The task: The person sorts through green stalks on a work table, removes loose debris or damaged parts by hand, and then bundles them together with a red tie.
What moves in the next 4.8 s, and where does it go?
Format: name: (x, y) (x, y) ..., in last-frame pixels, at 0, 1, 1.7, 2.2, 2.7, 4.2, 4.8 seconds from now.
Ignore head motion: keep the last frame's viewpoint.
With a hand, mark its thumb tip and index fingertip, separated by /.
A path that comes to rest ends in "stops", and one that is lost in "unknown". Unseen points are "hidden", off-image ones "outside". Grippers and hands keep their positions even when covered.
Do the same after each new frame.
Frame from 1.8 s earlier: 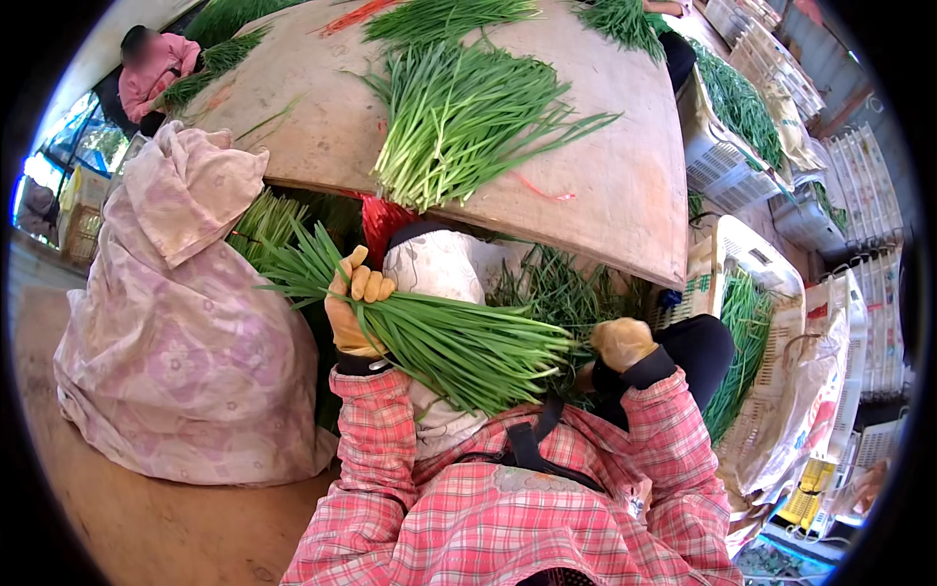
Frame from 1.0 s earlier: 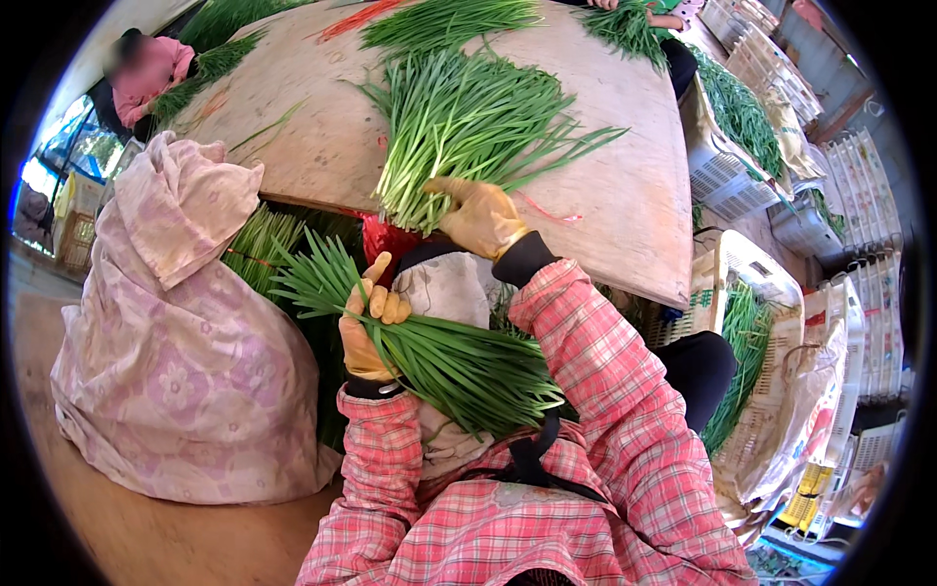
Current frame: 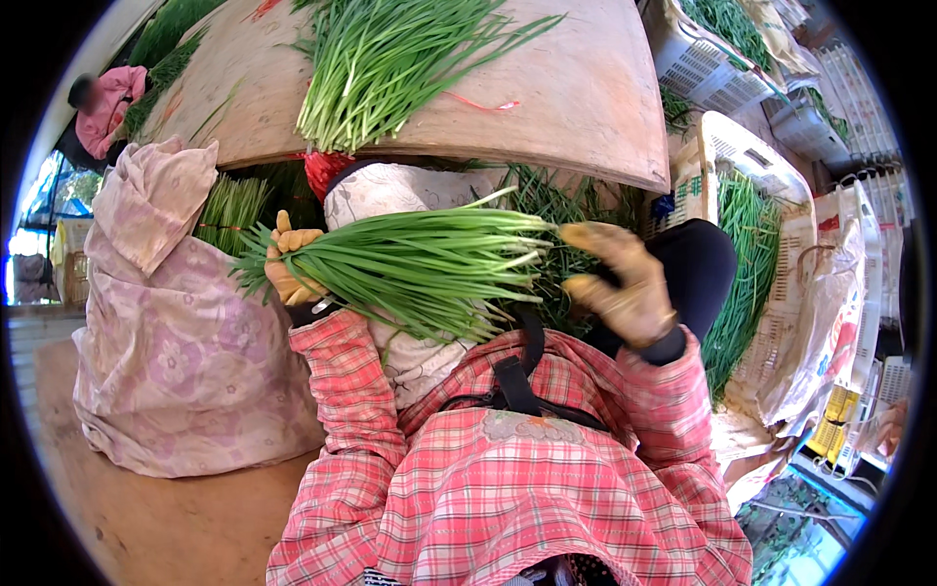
handful of green chives: (398, 264) (350, 242) (354, 246) (349, 246) (350, 251) (363, 252) (361, 245)
left hand: (280, 222)/(278, 250) (230, 237)/(238, 217) (237, 235)/(246, 215) (235, 233)/(245, 214) (233, 242)/(241, 224) (244, 258)/(249, 245) (245, 259)/(249, 246)
right hand: (568, 288)/(574, 235) (467, 280)/(471, 265) (526, 336)/(521, 329) (431, 294)/(433, 284) (442, 291)/(440, 256) (471, 302)/(465, 295) (437, 303)/(441, 292)

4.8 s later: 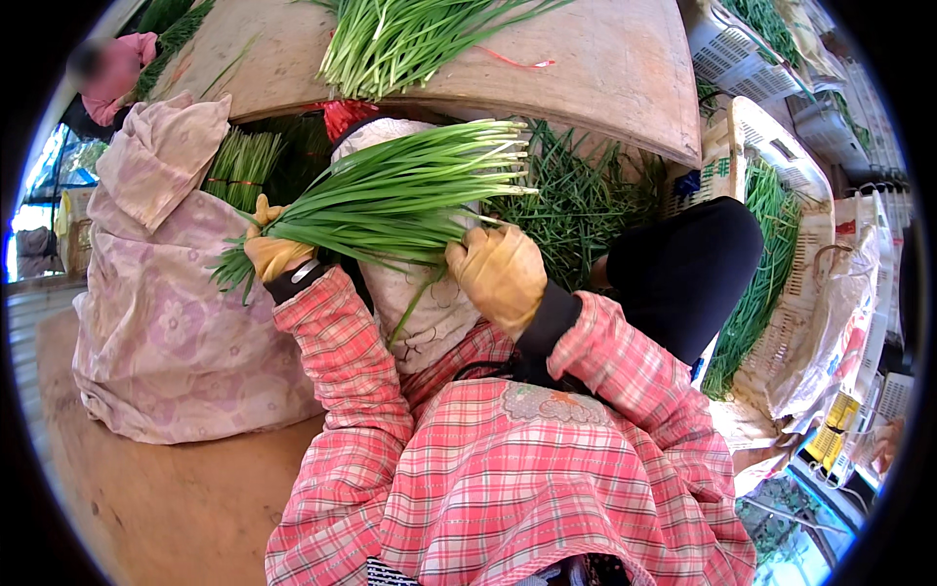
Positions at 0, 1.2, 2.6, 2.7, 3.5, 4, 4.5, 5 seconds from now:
handful of green chives: (378, 202) (392, 201) (403, 189) (402, 190) (401, 190) (399, 192) (391, 207) (383, 219)
left hand: (254, 215)/(259, 202) (265, 226)/(272, 209) (284, 226)/(288, 208) (285, 223)/(288, 205) (294, 222)/(294, 210) (286, 217)/(290, 206) (274, 223)/(277, 239) (269, 209)/(270, 248)
right hand: (461, 262)/(466, 250) (585, 249)/(589, 244) (497, 256)/(496, 238) (551, 236)/(553, 243) (587, 250)/(600, 237) (523, 229)/(517, 241) (499, 235)/(502, 225) (475, 264)/(468, 248)

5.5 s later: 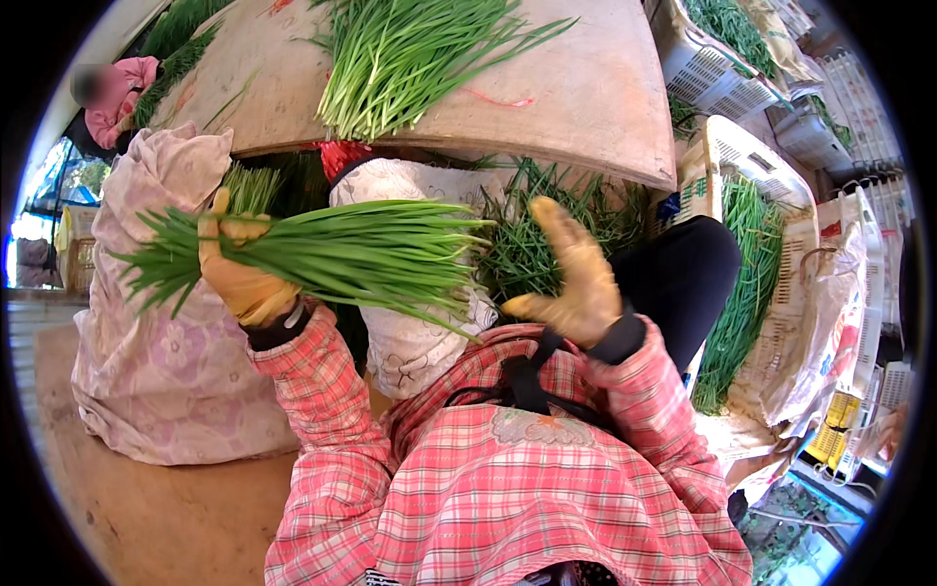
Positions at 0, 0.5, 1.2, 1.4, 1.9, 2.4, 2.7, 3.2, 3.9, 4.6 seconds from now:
handful of green chives: (329, 249) (614, 139) (559, 149) (560, 158) (559, 165) (563, 182) (553, 162) (571, 161) (564, 174) (561, 178)
left hand: (206, 215)/(222, 191) outside (534, 232)/(551, 243) (541, 234)/(560, 244) (552, 272)/(551, 264) (549, 301)/(556, 279) (536, 304)/(541, 284) (527, 307)/(538, 271) (542, 315)/(547, 286) (542, 315)/(552, 287)
right hand: (515, 305)/(544, 203) (577, 152)/(554, 119) (572, 217)/(570, 205) (562, 230)/(557, 216) (555, 246)/(562, 221) (559, 248)/(565, 226) (557, 272)/(554, 265) (570, 173)/(578, 162) (564, 208)/(572, 210) (551, 223)/(553, 209)

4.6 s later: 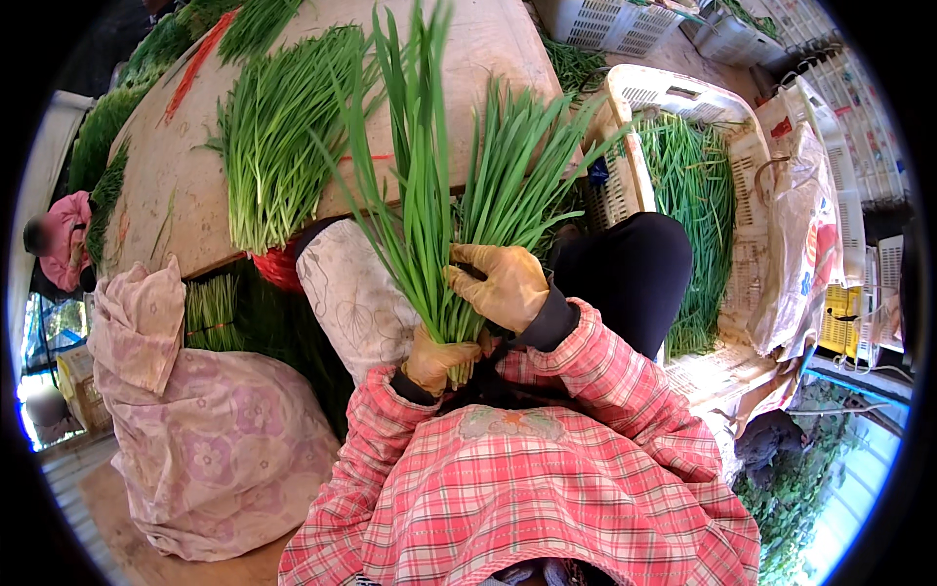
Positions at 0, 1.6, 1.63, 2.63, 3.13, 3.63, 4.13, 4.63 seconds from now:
handful of green chives: (454, 220) (438, 223) (440, 223) (435, 227) (444, 226) (402, 205) (397, 226) (373, 229)
single yellowish chive stalk: hidden hidden hidden (486, 151) (621, 98) (553, 236) hidden hidden
left hand: (481, 350)/(483, 320) (467, 328)/(464, 302) (468, 328)/(465, 304) (463, 327)/(460, 301) (468, 332)/(462, 305) (430, 323)/(432, 288) (421, 368)/(413, 321) (391, 372)/(384, 329)
right hand: (454, 275)/(456, 254) (476, 233)/(481, 220) (474, 222)/(478, 208) (466, 228)/(469, 221) (652, 83)/(634, 78) (550, 269)/(552, 254) (510, 172)/(507, 159) (562, 236)/(551, 232)

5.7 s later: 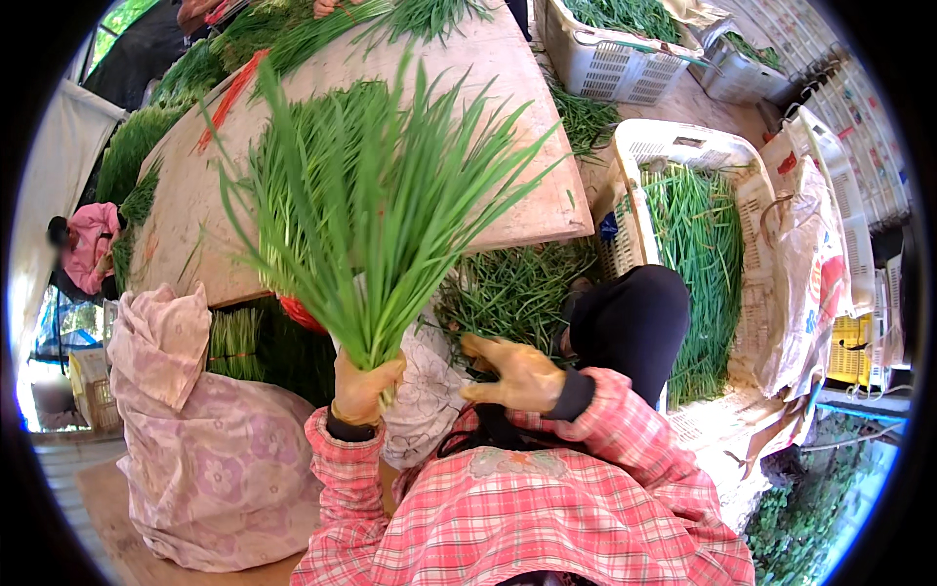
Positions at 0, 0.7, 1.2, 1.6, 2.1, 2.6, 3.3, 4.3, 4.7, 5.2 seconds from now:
handful of green chives: (373, 234) (485, 257) (468, 282) (463, 276) (419, 183) (322, 189) hidden hidden hidden hidden
red tie: (393, 214) (393, 214) (393, 214) (393, 214) (393, 214) (390, 217) (387, 221) (409, 240) (400, 242) (319, 210)
left hand: (403, 366)/(390, 326) (473, 381)/(445, 322) (461, 381)/(478, 362) (481, 384)/(483, 367) (420, 332)/(401, 280) (265, 209)/(291, 228) (330, 235)/(275, 225) (333, 235)/(280, 226) (332, 236)/(277, 224) (333, 234)/(283, 230)
right hand: (472, 390)/(472, 339) (467, 326)/(459, 309) (471, 334)/(463, 311) (476, 350)/(470, 326) (415, 250)/(404, 212) (322, 191)/(354, 189) (406, 226)/(406, 217) (498, 356)/(509, 353) (423, 251)/(425, 246) (315, 206)/(312, 200)

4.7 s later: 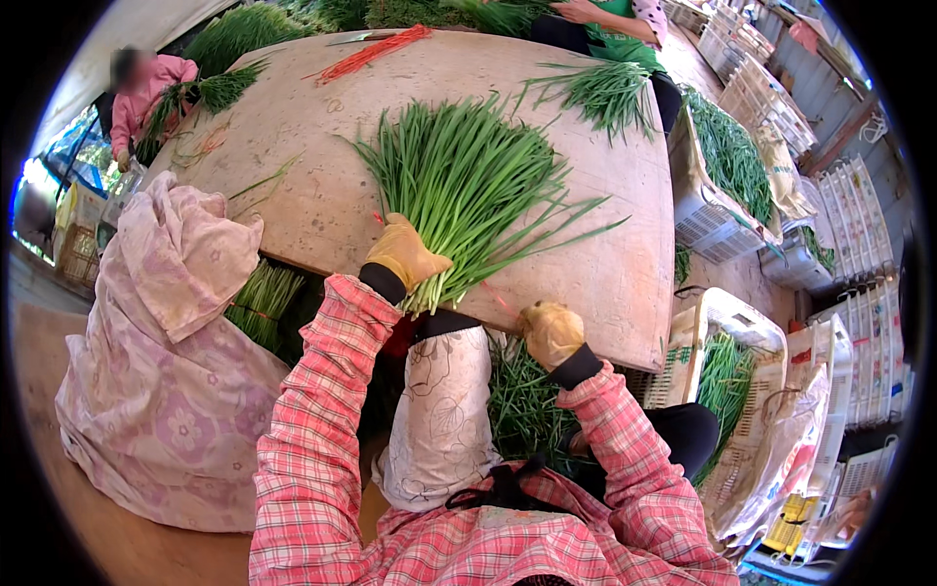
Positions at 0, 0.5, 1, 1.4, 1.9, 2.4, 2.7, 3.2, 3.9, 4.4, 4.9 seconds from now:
large bunch of green chives: (457, 198) (445, 187) (438, 197) (438, 197) (438, 197) (438, 197) (438, 197) (444, 198) (476, 187) (590, 239) (579, 239)
red tie: (504, 303) (459, 237) (471, 240) (475, 244) (480, 245) (481, 249) (483, 250) (480, 251) (472, 211) (565, 249) (528, 247)
left hand: (442, 262)/(386, 214) (450, 264)/(393, 225) (365, 207)/(367, 203) (379, 220)/(379, 215) (359, 196)/(365, 201) (381, 222)/(385, 204) (381, 226)/(387, 215) (375, 217)/(376, 215) (440, 201)/(435, 200) (553, 295)/(532, 253) (551, 292)/(543, 267)
right hand: (523, 324)/(525, 319) (464, 234)/(461, 225) (467, 230)/(463, 209) (467, 231)/(462, 214) (474, 231)/(468, 219) (477, 236)/(472, 222) (480, 234)/(475, 222) (480, 238)/(472, 225) (480, 215)/(474, 217) (567, 254)/(560, 256) (535, 254)/(533, 254)

